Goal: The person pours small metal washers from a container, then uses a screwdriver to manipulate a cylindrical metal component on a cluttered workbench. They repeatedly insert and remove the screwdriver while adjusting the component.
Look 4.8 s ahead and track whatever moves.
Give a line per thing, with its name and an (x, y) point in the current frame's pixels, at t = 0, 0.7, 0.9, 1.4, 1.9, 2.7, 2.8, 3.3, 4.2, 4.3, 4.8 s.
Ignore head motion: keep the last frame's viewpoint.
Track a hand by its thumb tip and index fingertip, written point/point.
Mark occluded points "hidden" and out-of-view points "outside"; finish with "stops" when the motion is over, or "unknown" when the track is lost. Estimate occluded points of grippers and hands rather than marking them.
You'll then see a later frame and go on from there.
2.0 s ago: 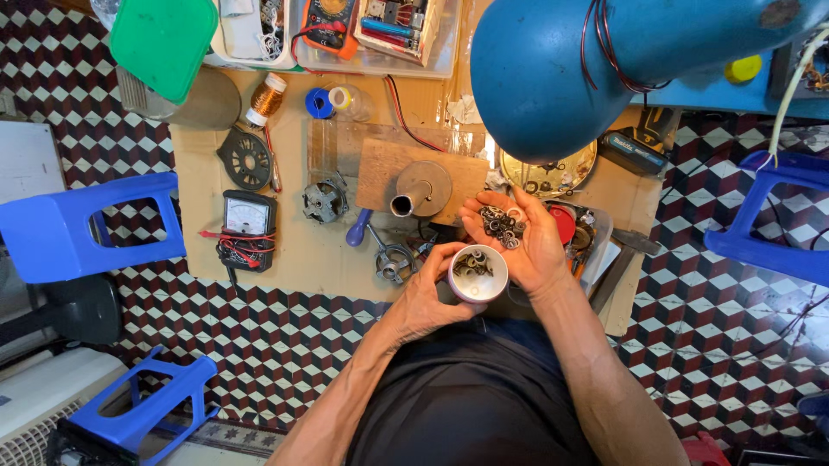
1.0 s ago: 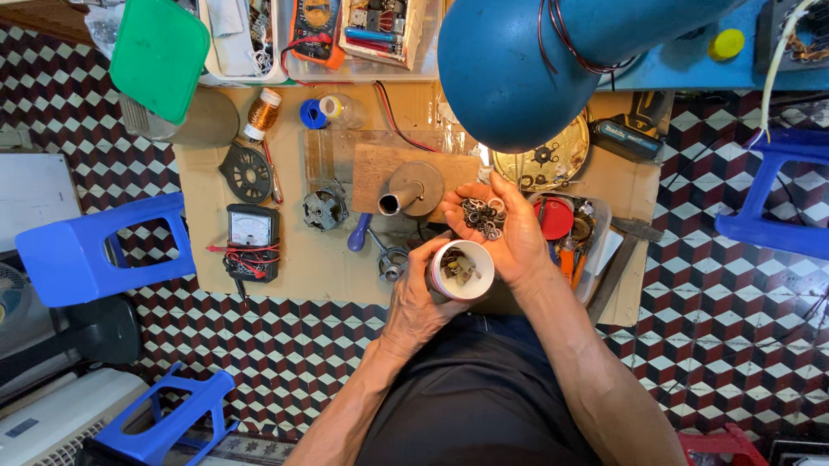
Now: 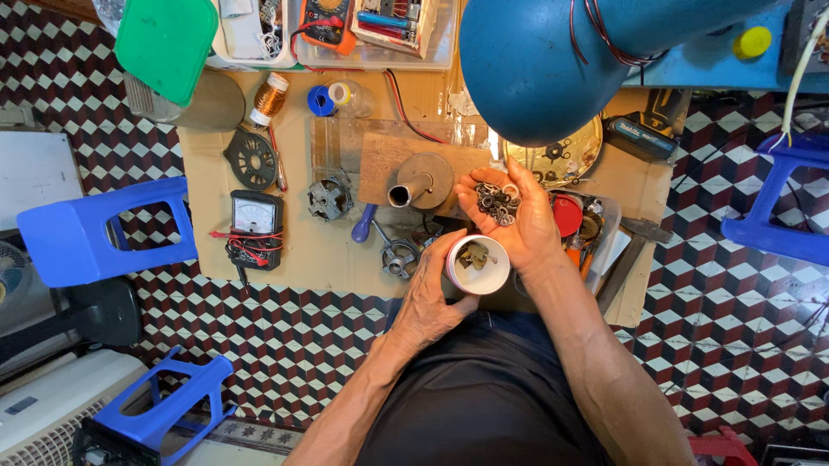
white plastic cup: (477, 265) (438, 299) (445, 315) (462, 318) (470, 322) (374, 228) (380, 236) (389, 246) stops
handful of small metal washers: (497, 202) (501, 261) (507, 275) (525, 280) (531, 278) (544, 277) (556, 287) (573, 298) (557, 309) stops
left hand: (475, 297)/(462, 232) (438, 330)/(409, 283) (450, 346)/(416, 298) (468, 348)/(436, 300) (482, 354)/(445, 300) (412, 251)/(347, 216) (416, 270)/(338, 229) (596, 364)/(588, 341) (559, 353)/(557, 333) (552, 345)/(553, 327) (540, 346)/(544, 317)
right hand: (516, 158)/(481, 174) (523, 220)/(484, 234) (530, 231)/(486, 244) (552, 236)/(503, 248) (568, 237)/(509, 233) (587, 235)/(521, 229) (603, 244)/(534, 237) (639, 271)/(552, 253) (602, 276)/(541, 269) (598, 273)/(541, 266) (595, 272)/(544, 269)

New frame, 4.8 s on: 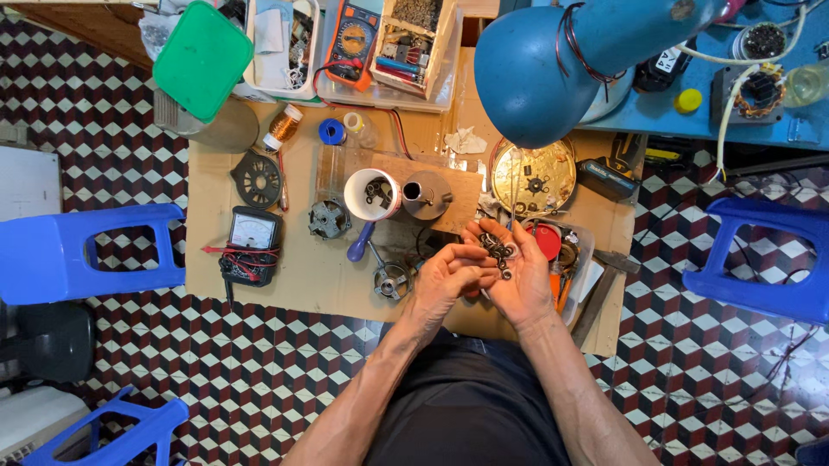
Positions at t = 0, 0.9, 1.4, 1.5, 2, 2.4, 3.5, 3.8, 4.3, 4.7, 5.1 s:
white plastic cup: (372, 194) (380, 194) (464, 299) (471, 296) (457, 288) (413, 283) (272, 136) (272, 153) stops
handful of small metal washers: (497, 251) (529, 274) (504, 281) (479, 287) hidden hidden hidden hidden hidden hidden hidden
small dark spacer ring: hidden hidden hidden hidden hidden hidden hidden hidden hidden (472, 237) (447, 237)
left hand: (478, 266)/(484, 252) (418, 211)/(358, 173) (479, 317)/(455, 269) (484, 319)/(458, 269) (461, 292)/(446, 252) (409, 282)/(375, 243) (267, 76)/(228, 74) (274, 129)/(219, 125) (379, 220)/(350, 201) (458, 236)/(474, 239) (435, 242)/(448, 241)
right hand: (521, 224)/(486, 221) (548, 243)/(521, 245) (524, 245)/(487, 258) (499, 258)/(469, 271) (439, 280)/(437, 258) (490, 197)/(491, 189) (471, 140)/(478, 141) (487, 157)/(493, 161) (460, 106)/(469, 92) (463, 235)/(471, 220) (514, 267)/(526, 266)

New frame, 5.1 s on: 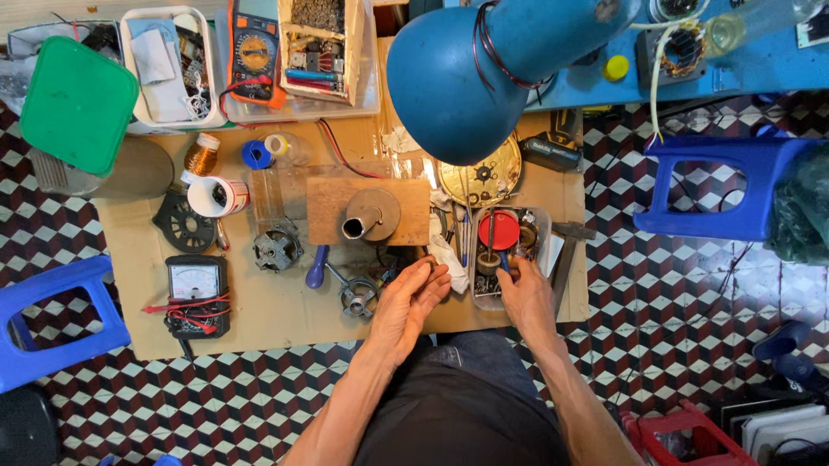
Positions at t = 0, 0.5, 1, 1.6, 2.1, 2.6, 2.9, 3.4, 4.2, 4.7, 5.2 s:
cylindrical metal rotor with shaft: hidden (481, 261) (480, 262) (495, 279) (508, 267) (513, 274) (514, 294) (515, 298) (518, 293) (532, 302) (512, 300)
small dark spacer ring: (431, 260) (426, 265) (425, 260) (432, 256) (433, 235) (441, 222) (439, 220) (439, 217) (441, 227) (450, 259) (493, 279)
left hand: (422, 269)/(432, 262) (413, 262)/(428, 258) (411, 259)/(427, 261) (419, 254)/(433, 247) (419, 233)/(431, 232) (428, 227)/(440, 215) (427, 221)/(433, 220) (425, 219)/(434, 221) (427, 231)/(438, 223) (441, 255)/(443, 226) (480, 273)/(473, 234)
right hand: (499, 271)/(509, 266) (468, 271)/(492, 259) (470, 279)/(487, 259) (495, 280)/(501, 274) (516, 266)/(507, 249) (522, 276)/(517, 251) (519, 300)/(523, 267) (519, 302)/(522, 269) (521, 303)/(528, 268) (528, 326)/(536, 280) (533, 293)/(517, 282)

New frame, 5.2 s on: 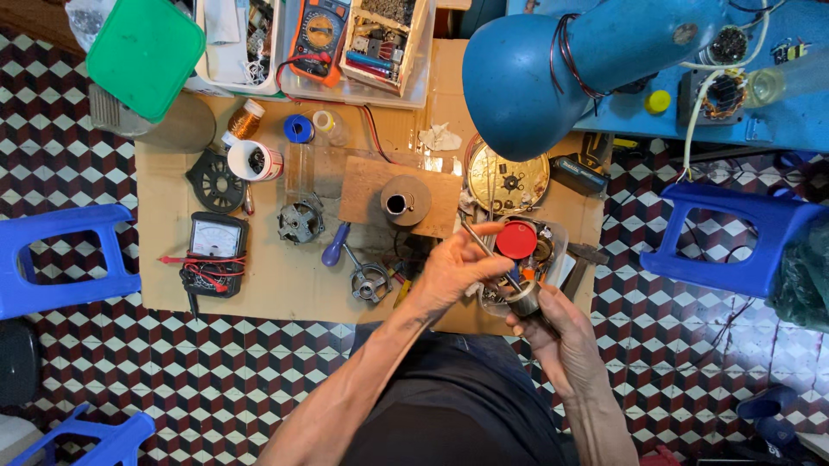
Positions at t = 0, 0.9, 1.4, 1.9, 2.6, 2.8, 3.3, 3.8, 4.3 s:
cylindrical metal rotor with shaft: (523, 299) (519, 285) (528, 275) (522, 272) (517, 271) (517, 270) (515, 271) (524, 279) (548, 274)
left hand: (500, 266)/(498, 231) (506, 274)/(509, 270) (489, 247)/(497, 250) (481, 249)/(487, 250) (474, 249)/(485, 250) (471, 248)/(483, 249) (471, 249)/(484, 251) (492, 251)/(500, 254) (534, 238)/(527, 251)
right hand: (545, 295)/(530, 284) (539, 288)/(523, 272) (568, 283)/(541, 270) (557, 293)/(546, 283) (558, 283)/(538, 294) (559, 280)/(541, 301) (563, 274)/(548, 314) (557, 296)/(539, 299) (551, 278)/(539, 265)

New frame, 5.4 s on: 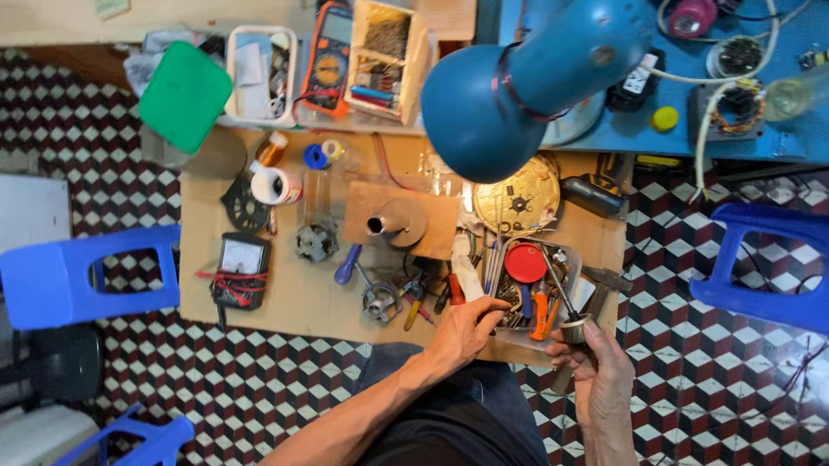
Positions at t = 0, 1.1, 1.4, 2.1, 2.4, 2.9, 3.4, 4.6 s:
cylindrical metal rotor with shaft: (576, 329) (496, 381) (517, 364) (531, 336) (537, 330) (522, 334) (524, 335) (544, 331)
small thin washer: hidden hidden hidden hidden (488, 240) (462, 239) (466, 231) (456, 216)
left hand: (499, 308)/(506, 306) (454, 260)/(462, 246) (468, 250)/(471, 239) (479, 242)/(477, 235) (478, 245)/(481, 238) (450, 247)/(462, 237) (455, 244)/(465, 236) (438, 217)/(457, 218)
right hand: (593, 325)/(573, 325) (483, 391)/(510, 371) (506, 370)/(530, 351) (520, 347)/(543, 329) (526, 337)/(547, 318) (503, 341)/(535, 320) (503, 343)/(538, 322) (533, 339)/(556, 318)

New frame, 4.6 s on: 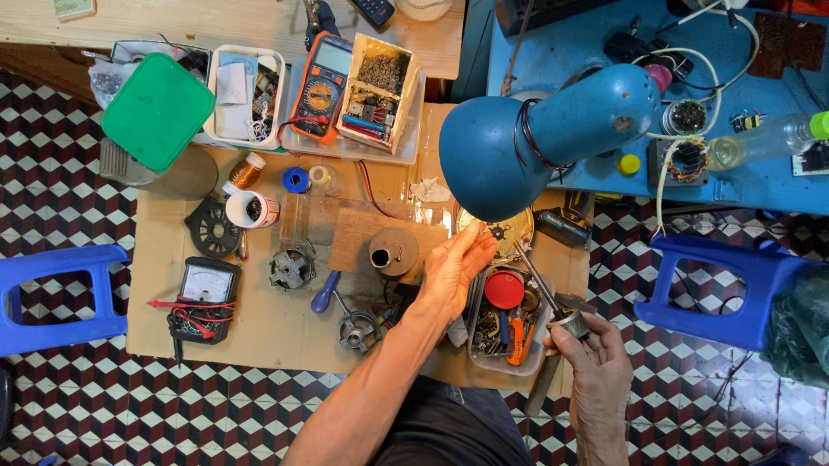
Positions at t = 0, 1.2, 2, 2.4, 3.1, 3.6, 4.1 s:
cylindrical metal rotor with shaft: (569, 326) (537, 330) (526, 331) (521, 336) (508, 338) stops
small thin washer: (484, 227) (469, 246) (468, 254) (468, 258) (455, 258) stops
left hand: (471, 227)/(482, 229) (459, 243)/(469, 249) (458, 251)/(469, 251) (458, 255)/(472, 253) (445, 258)/(459, 258) (443, 260)/(462, 259) (446, 264)/(458, 265)
right hand: (562, 333)/(576, 315) (523, 341)/(544, 316) (516, 341)/(531, 318) (523, 341)/(522, 321) (499, 349)/(514, 328) stops

